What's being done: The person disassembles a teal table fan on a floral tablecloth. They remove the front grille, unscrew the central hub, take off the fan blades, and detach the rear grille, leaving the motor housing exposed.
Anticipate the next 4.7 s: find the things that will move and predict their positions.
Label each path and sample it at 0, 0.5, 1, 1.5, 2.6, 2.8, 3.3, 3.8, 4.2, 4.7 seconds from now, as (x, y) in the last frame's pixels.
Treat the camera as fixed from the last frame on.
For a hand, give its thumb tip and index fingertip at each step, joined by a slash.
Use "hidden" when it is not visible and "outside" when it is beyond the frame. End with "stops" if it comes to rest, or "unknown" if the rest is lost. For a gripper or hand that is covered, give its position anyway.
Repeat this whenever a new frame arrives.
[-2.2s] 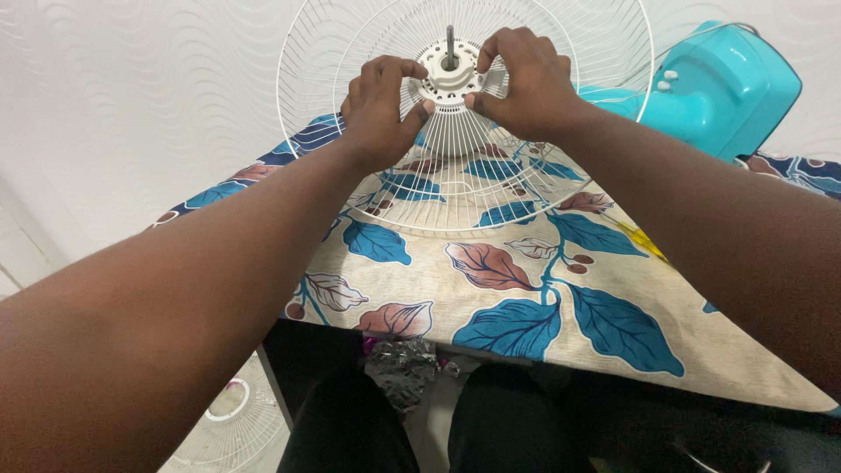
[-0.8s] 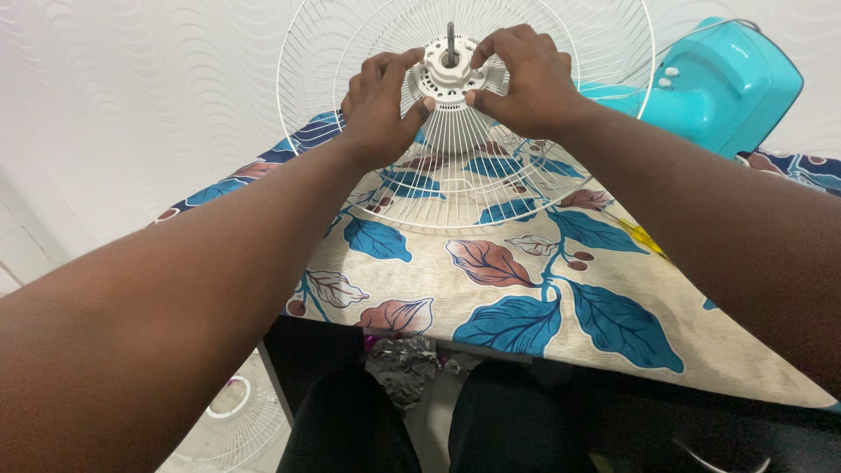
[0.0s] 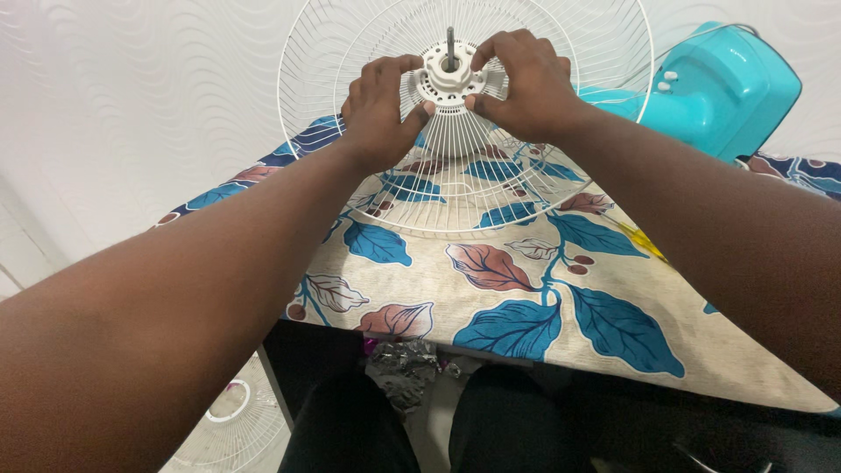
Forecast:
white plastic lock nut: (451, 71) (451, 70) (451, 70) (453, 70) (453, 70) (454, 72) (455, 70) (450, 44) (451, 48) (448, 65)
left hand: (430, 113)/(418, 66) (429, 112)/(420, 70) (431, 113)/(422, 63) (433, 111)/(426, 70) (435, 111)/(423, 75) (444, 102)/(426, 74) (440, 77)/(431, 87) (434, 58)/(431, 73) (433, 62)/(432, 75) (427, 63)/(418, 86)

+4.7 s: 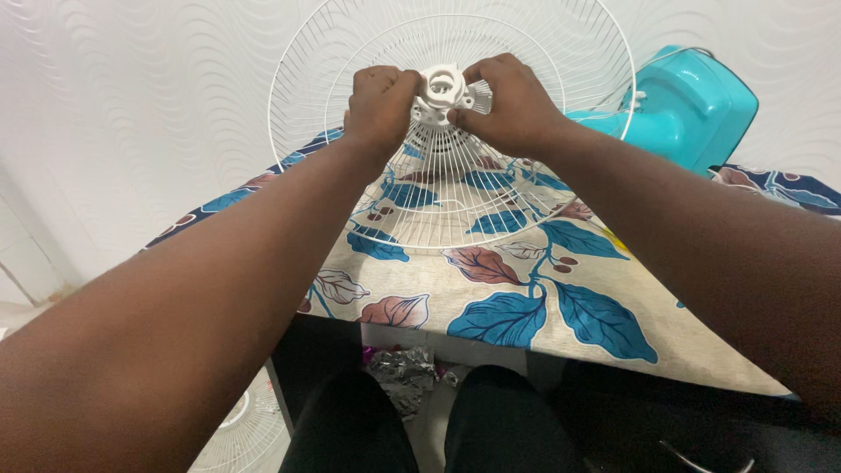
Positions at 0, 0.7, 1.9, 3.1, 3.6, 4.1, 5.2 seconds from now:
white plastic lock nut: (442, 85) (437, 102) (439, 134) (558, 119) (660, 105) (726, 158) (814, 199)
left hand: (422, 84)/(414, 104) (412, 96)/(416, 122) (415, 122)/(415, 143) (524, 104)/(513, 117) (621, 89)/(608, 99) (686, 147)/(666, 146) (762, 169)/(760, 166)
right hand: (454, 123)/(471, 79) (453, 146)/(463, 103) (443, 168)/(457, 121) (541, 143)/(572, 107) (627, 130)/(656, 99) (694, 176)/(718, 163) (776, 220)/(826, 223)

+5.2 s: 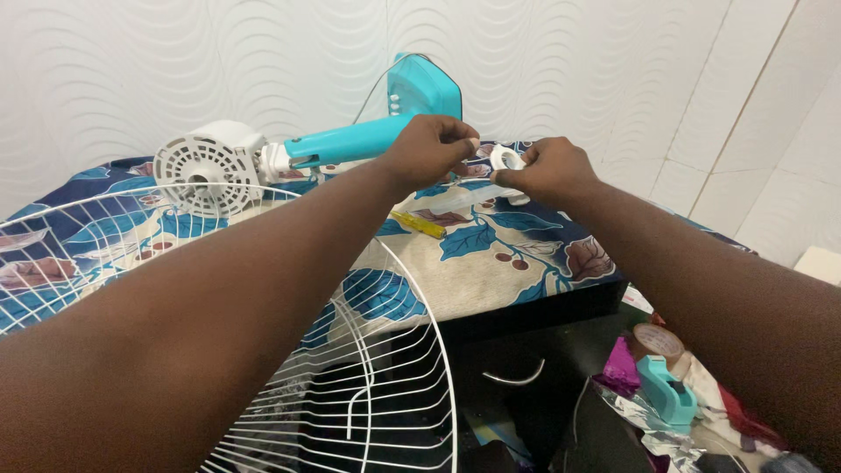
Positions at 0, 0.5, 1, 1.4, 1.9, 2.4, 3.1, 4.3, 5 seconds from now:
white plastic lock nut: (507, 162) (503, 190) (484, 195) (470, 199) stops
white wire rear fan grille: (250, 394) (250, 394) (250, 394) (202, 449) (154, 342) (131, 305) (168, 257) (237, 154) (367, 146)
left hand: (474, 145)/(476, 143) (469, 135)/(469, 136) (394, 92)/(406, 104) (398, 102)/(406, 120) (371, 122)/(368, 142) (289, 137)/(275, 136) (72, 116)/(67, 110) outside/(38, 95) (178, 105)/(196, 59)
right hand: (497, 181)/(527, 176) (498, 178)/(529, 163) (371, 207)/(371, 210) (348, 207)/(330, 237) (341, 193)/(338, 204) (337, 175)/(330, 181) (346, 145)/(340, 148) (422, 84)/(421, 101) (534, 108)/(521, 68)

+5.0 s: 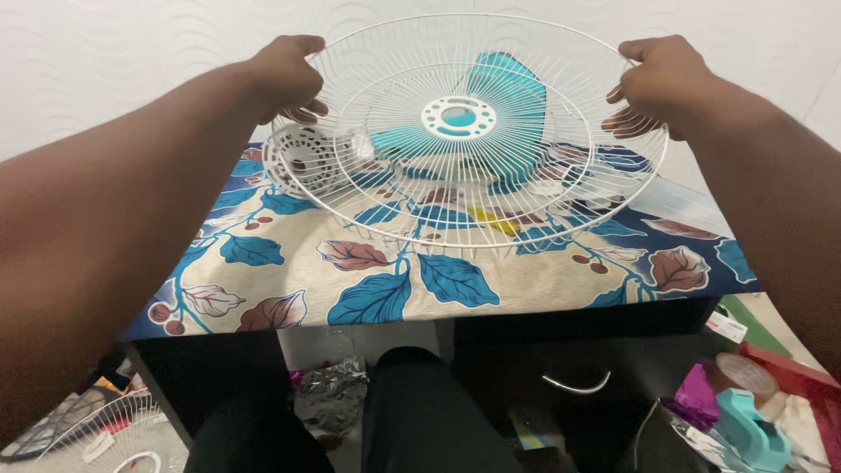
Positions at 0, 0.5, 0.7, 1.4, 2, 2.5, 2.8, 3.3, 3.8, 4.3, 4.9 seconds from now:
white wire rear fan grille: (459, 118) (522, 122) (547, 123) (631, 113) (626, 109) (643, 74) (634, 84) (636, 126) (638, 167) (623, 161) (618, 164)
teal table fan body with white motor: (423, 143) (423, 143) (423, 143) (423, 143) (469, 130) (447, 94) (423, 90) (405, 104) (397, 104) (402, 118) (395, 125)
left hand: (300, 84)/(316, 45) (384, 88)/(393, 55) (413, 83)/(417, 52) (453, 54)/(470, 62) (484, 143)/(477, 121) (438, 134)/(462, 64) (410, 130)/(450, 65) (394, 142)/(426, 74) (385, 141)/(419, 81) (393, 154)/(426, 94) (385, 161)/(389, 105)
right hand: (635, 87)/(625, 46) (700, 85)/(697, 60) (732, 91)/(729, 66) (833, 113)/(827, 90) (813, 122)/(806, 99) (819, 116)/(807, 98) (802, 130)/(793, 114) (824, 150)/(807, 139) (817, 157)/(803, 164) (759, 152)/(786, 168) (672, 125)/(714, 116)

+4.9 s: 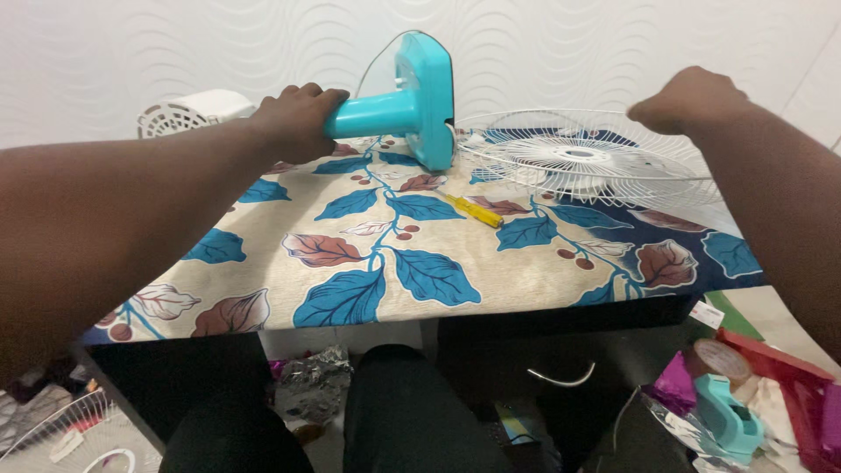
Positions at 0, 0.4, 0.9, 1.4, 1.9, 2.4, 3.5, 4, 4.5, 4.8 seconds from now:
teal table fan body with white motor: (352, 118) (326, 126) (329, 127) (336, 125) (344, 123) (337, 126) (344, 122) stops
yellow-handled screwdriver: (473, 210) (473, 210) (473, 210) (435, 209) (398, 209) (364, 194) (357, 189) (352, 189) (346, 199) (342, 204)
left hand: (342, 156)/(344, 97) (271, 160)/(280, 107) (234, 156)/(219, 111) (165, 109)/(164, 113) (150, 145)/(155, 143) (164, 133)/(160, 163) (154, 115)/(160, 143) (154, 118)/(161, 143) (155, 115)/(162, 142) (145, 108)/(151, 138)
right hand: (633, 117)/(674, 108) (455, 117)/(459, 113) (423, 189)/(431, 179) (437, 199)/(433, 193) (370, 171)/(361, 165) (349, 121)/(350, 144) (352, 108)/(347, 137) (343, 134)/(342, 150) (332, 160)/(327, 165) (327, 149)/(320, 159)

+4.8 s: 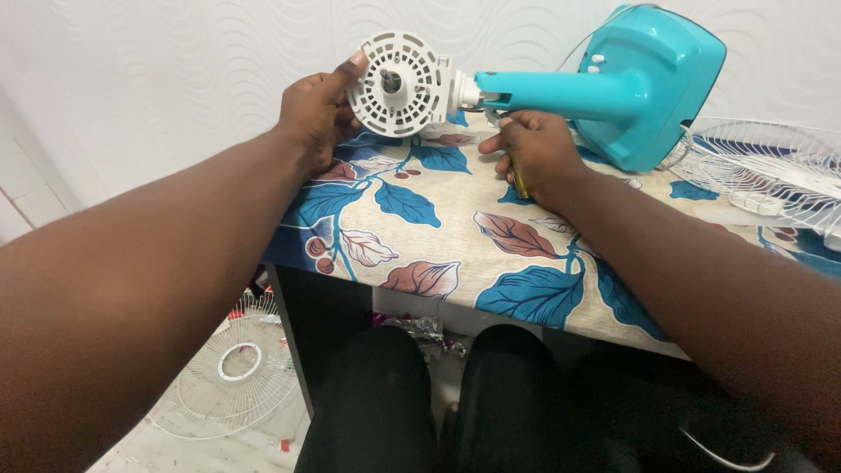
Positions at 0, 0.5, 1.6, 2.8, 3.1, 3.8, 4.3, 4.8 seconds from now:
yellow-handled screwdriver: (519, 180) (513, 181) (516, 178) (510, 168) (509, 163) (475, 167) (458, 143) (477, 56)
left hand: (359, 58)/(352, 87) (340, 56)/(339, 83) (406, 146)/(355, 45) (407, 141)/(368, 64) stops
right hand: (504, 120)/(492, 130) (496, 118)/(483, 126) (495, 119)/(487, 124) (501, 117)/(506, 121) (488, 112)/(496, 105) (461, 124)/(472, 123) (468, 153)/(464, 125) (443, 77)/(451, 71)

